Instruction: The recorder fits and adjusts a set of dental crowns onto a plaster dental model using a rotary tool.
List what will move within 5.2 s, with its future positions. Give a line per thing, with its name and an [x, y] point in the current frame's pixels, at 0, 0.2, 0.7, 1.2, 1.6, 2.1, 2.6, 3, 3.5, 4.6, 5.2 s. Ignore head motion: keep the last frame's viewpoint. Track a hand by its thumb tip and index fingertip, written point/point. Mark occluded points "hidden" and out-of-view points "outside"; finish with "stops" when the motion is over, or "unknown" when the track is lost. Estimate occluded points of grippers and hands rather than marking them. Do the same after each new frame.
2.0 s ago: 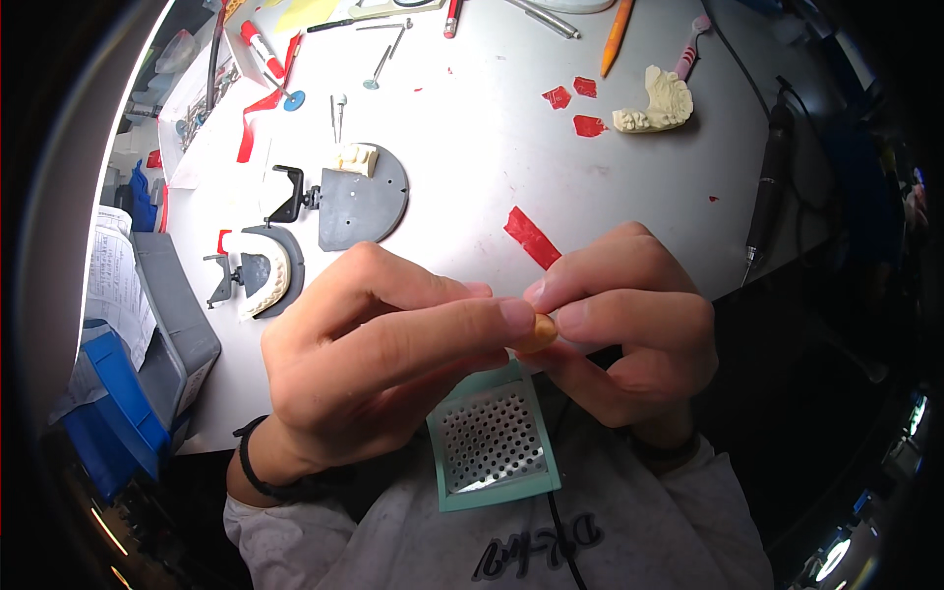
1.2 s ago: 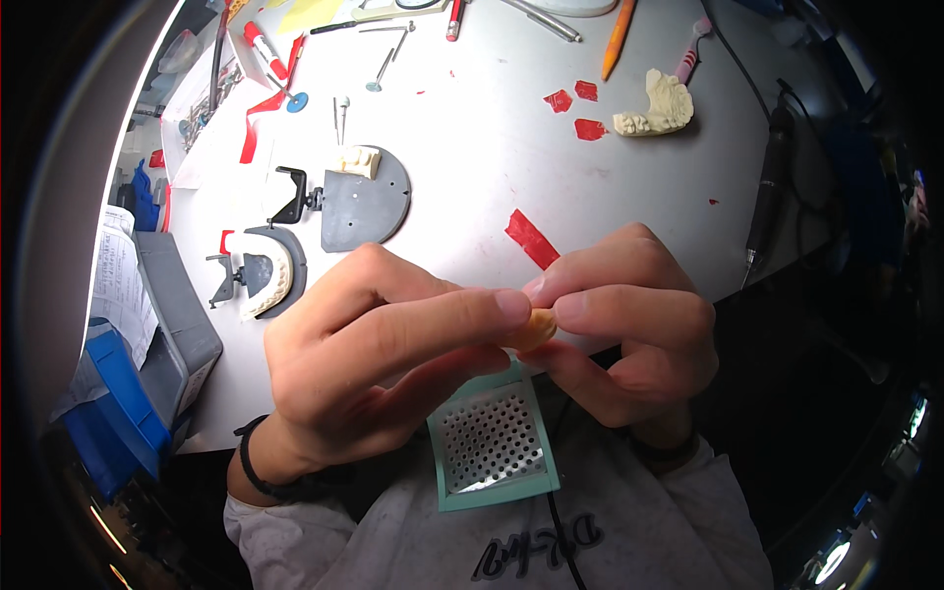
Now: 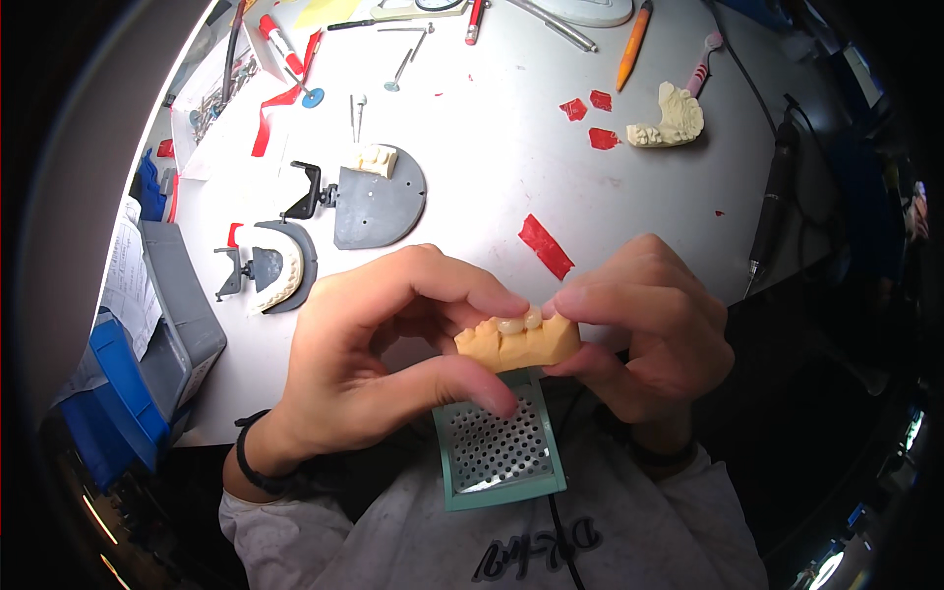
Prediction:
orange dental model segment: [516, 345] [517, 345] [520, 347] [511, 303] [517, 287] [184, 302] [186, 330] [174, 344] stops
gray articulator plate with partial plaster teeth: [376, 199] [376, 199] [376, 199] [376, 199] [376, 199] [376, 199] [376, 199] [376, 199] [413, 250] [434, 313] [439, 311]
ceramic molar crown: [510, 326] [511, 321] [514, 327] [507, 300] hidden hidden hidden hidden hidden [469, 244] [462, 244]
left hand: [505, 398]/[510, 303] [503, 412]/[508, 290] [509, 414]/[511, 311] [508, 322]/[506, 220] [506, 310]/[517, 224] [186, 316]/[166, 304] [179, 335]/[175, 334] [283, 305]/[256, 272] [417, 220]/[410, 194] [457, 267]/[446, 236] [445, 266]/[430, 242]
right hand: [534, 362]/[564, 297] [532, 383]/[571, 294] [536, 379]/[571, 302] [534, 311]/[544, 277] [540, 294]/[535, 284] [659, 196]/[658, 183] [650, 200]/[649, 183] [625, 209]/[630, 197] [581, 227]/[593, 212] [499, 245]/[502, 233] [502, 246]/[503, 237]

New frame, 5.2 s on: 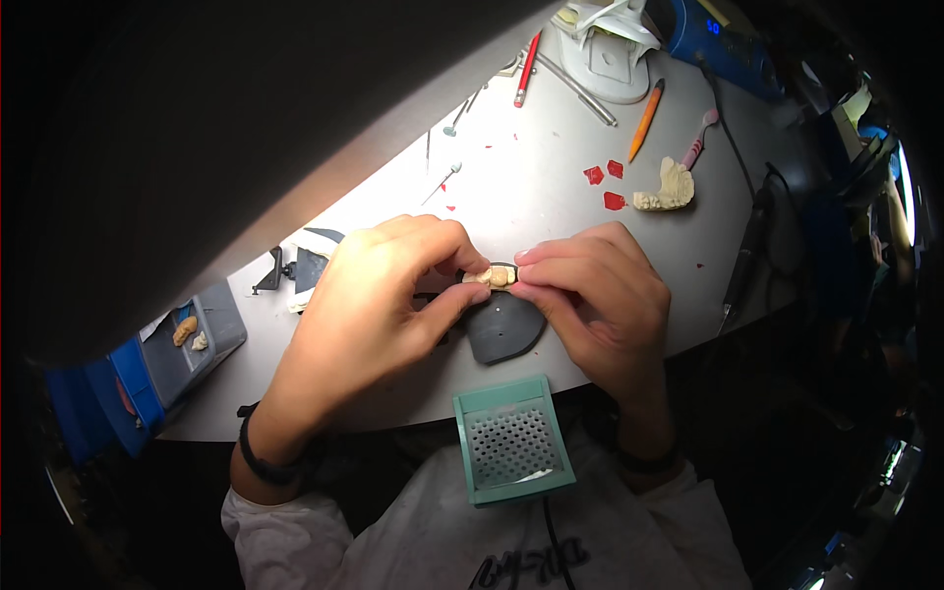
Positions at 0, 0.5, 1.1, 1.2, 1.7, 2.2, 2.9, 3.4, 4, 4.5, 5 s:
gray articulator plate with partial plaster teeth: [503, 320] [501, 322] [501, 322] [502, 323] [501, 323] [503, 315] [520, 367] [547, 380] [550, 387] [536, 326] [499, 280]
small ceramic dental crown: hidden [506, 270] [509, 275] [509, 275] [507, 275] [506, 274] [526, 297] [544, 318] hidden hidden hidden
ceramic molar crown: [499, 276] [488, 275] [498, 275] [499, 275] [499, 275] [497, 275] [506, 314] [530, 316] hidden hidden hidden
left hand: [481, 293]/[471, 271] [487, 292]/[476, 261] [497, 290]/[490, 265] [495, 290]/[488, 265] [495, 289]/[484, 264] [489, 298]/[494, 255] [493, 343]/[488, 290] [509, 373]/[511, 287] [503, 367]/[538, 319] [483, 320]/[525, 287] [453, 274]/[477, 250]
right hand: [529, 282]/[535, 274] [522, 279]/[525, 270] [527, 282]/[530, 273] [526, 281]/[530, 272] [522, 283]/[530, 272] [553, 278]/[533, 264] [508, 332]/[512, 297] [517, 328]/[554, 298] [530, 337]/[566, 312] [577, 298]/[602, 268] [578, 302]/[595, 296]

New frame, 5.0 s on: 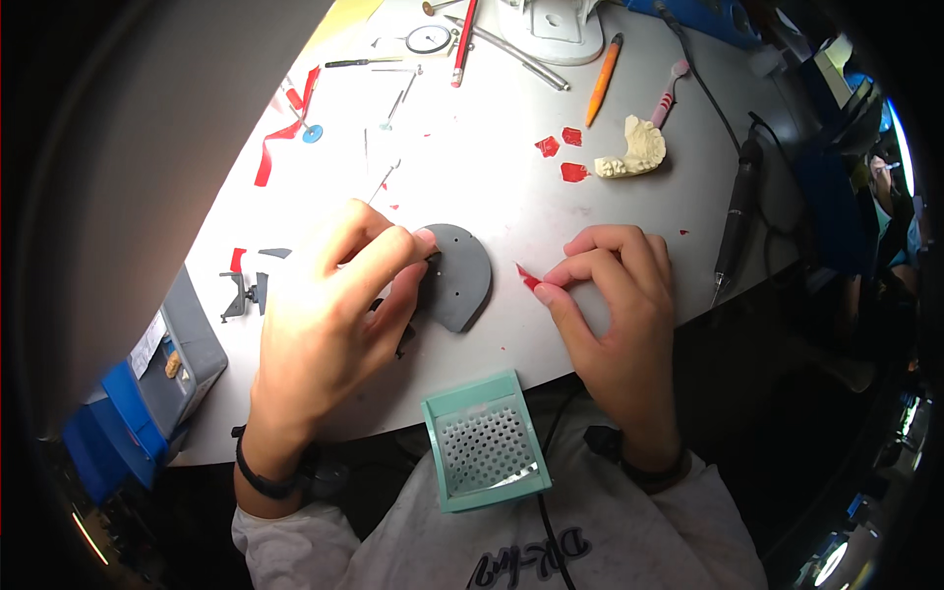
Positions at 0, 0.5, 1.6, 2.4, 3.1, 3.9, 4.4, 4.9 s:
gray articulator plate with partial plaster teeth: [450, 277] [469, 281] [438, 275] [438, 275] [438, 275] [438, 275] [438, 275] [466, 244]
small ceramic dental crown: hidden [424, 274] [464, 286] hidden hidden hidden hidden hidden
ceramic molar crown: hidden [423, 289] [453, 306] [453, 306] [453, 306] [453, 306] [453, 306] [485, 281]
creased red articulating paper strip: [529, 279] [565, 273] [560, 172] stops
long red articulating ribbon: [279, 136] [279, 136] hidden [367, 189] [352, 274] [282, 196] [248, 154] [248, 154]
short red articulating paper piece: hidden hidden hidden hidden hidden [465, 294] [460, 281] [494, 278]
left hand: [407, 275]/[425, 248] [416, 338]/[439, 260] [260, 196]/[255, 183] [276, 260]/[286, 242] [392, 286]/[382, 265] [384, 283]/[396, 221] [433, 296]/[442, 252] [470, 307]/[458, 281]
right hand: [549, 287]/[565, 279] [570, 290]/[583, 292] [568, 143]/[579, 152] [457, 240]/[397, 189] [423, 264]/[445, 267] [486, 281]/[492, 210] [490, 290]/[515, 290] [511, 294]/[526, 299]

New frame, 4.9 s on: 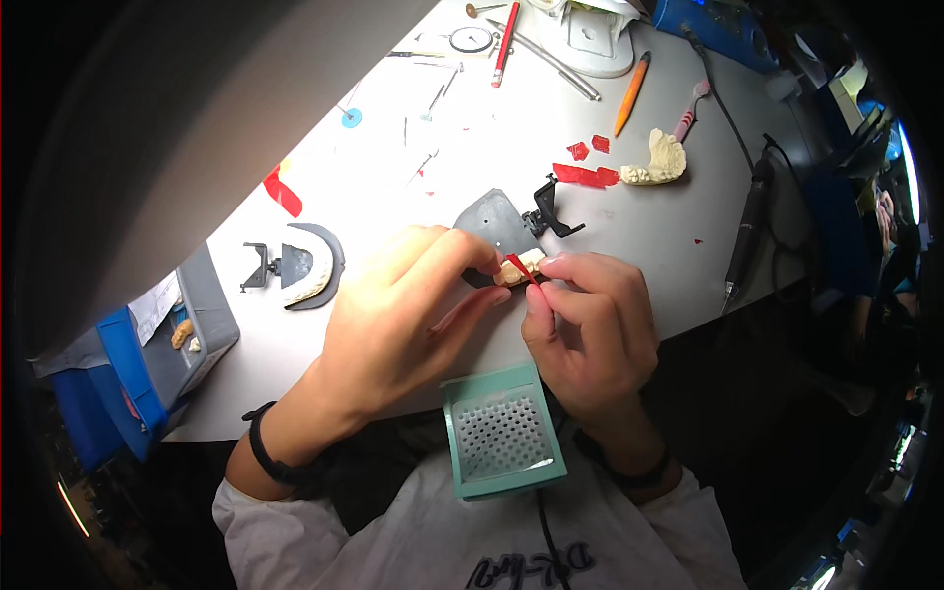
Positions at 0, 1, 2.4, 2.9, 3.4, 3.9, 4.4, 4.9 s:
short red articulating paper piece: [522, 268] [506, 277] [502, 281] [509, 286] [510, 286] [514, 289] stops
right hand: [535, 286]/[552, 290] [523, 291]/[538, 296] [519, 300]/[524, 289] [522, 299]/[530, 289] [522, 296]/[532, 279] [526, 293]/[530, 287] [529, 288]/[538, 285] [546, 252]/[542, 247]

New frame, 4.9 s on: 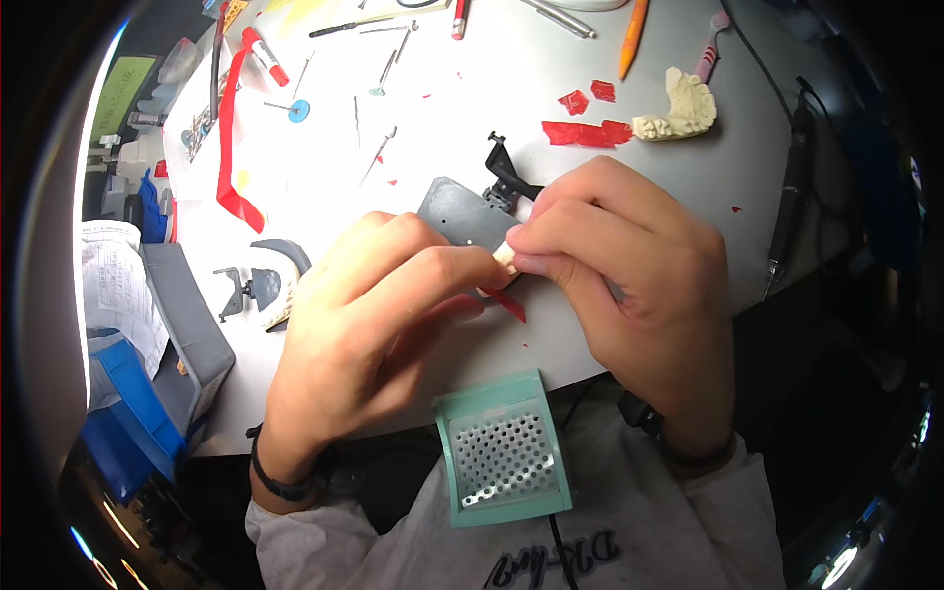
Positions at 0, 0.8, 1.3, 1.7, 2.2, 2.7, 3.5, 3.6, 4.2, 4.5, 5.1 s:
small ceramic dental crown: hidden hidden hidden hidden hidden hidden [441, 325] [439, 322] [452, 351] [456, 346] [463, 347]
short red articulating paper piece: [504, 302] [497, 295] [493, 296] [482, 299] [495, 304] [508, 308] [580, 265] stops
black rotary handpiece: [794, 192] [794, 192] [794, 192] [794, 192] [794, 192] [794, 192] [794, 192] [794, 192] [806, 272] [663, 399] [641, 414]
left hand: [444, 306]/[478, 268] [444, 298]/[466, 230] [448, 288]/[481, 267] [443, 287]/[483, 270] [454, 290]/[486, 268] [455, 302]/[483, 276] [437, 341]/[420, 295] [443, 342]/[421, 295] [450, 381]/[439, 322] stops
right hand: [543, 239]/[534, 235] [518, 217]/[512, 198] [517, 251]/[534, 231] [511, 295]/[529, 280] [525, 304]/[534, 298] [539, 315]/[548, 316] [695, 245]/[717, 215] [757, 218]/[775, 196] [835, 216]/[799, 185] [636, 469]/[621, 308] [574, 464]/[551, 348]

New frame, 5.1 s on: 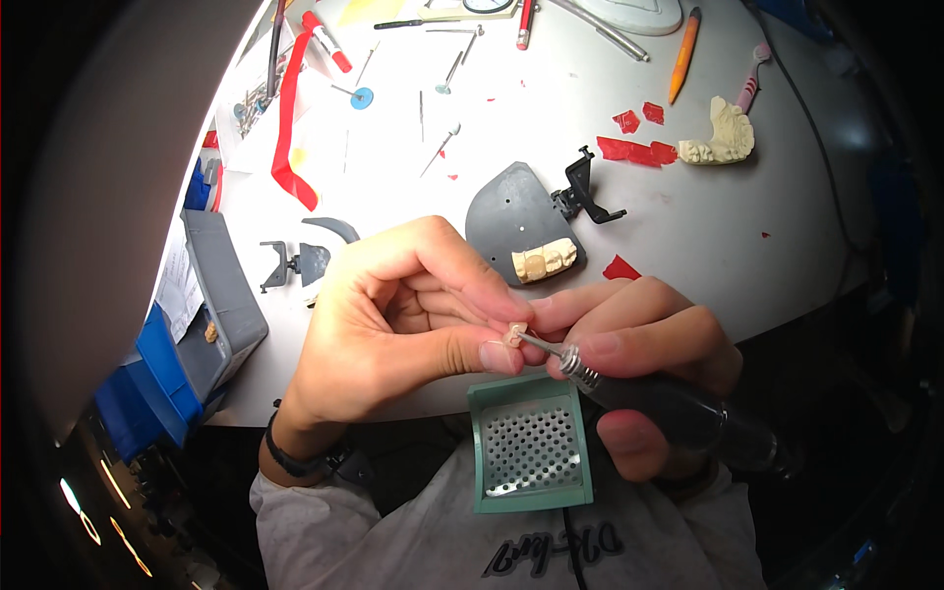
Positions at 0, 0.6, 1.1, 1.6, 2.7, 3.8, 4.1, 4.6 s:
small ceramic dental crown: [515, 335] [513, 329] [513, 323] [514, 319] [511, 320] [518, 271] stops
black rotary handpiece: [671, 409] [677, 408] [676, 408] [672, 406] [676, 403] [836, 230] [821, 207] [829, 218]
left hand: [501, 361]/[493, 307] [501, 355]/[490, 307] [502, 352]/[487, 302] [502, 349]/[487, 300] [497, 345]/[485, 300] [494, 291]/[498, 259] [495, 294]/[504, 257] [506, 293]/[515, 230]
right hand: [609, 449]/[598, 341] [612, 441]/[601, 336] [598, 436]/[594, 336] [592, 431]/[594, 334] [597, 433]/[595, 328] [822, 225]/[830, 213] [802, 214]/[823, 212] [581, 301]/[572, 244]

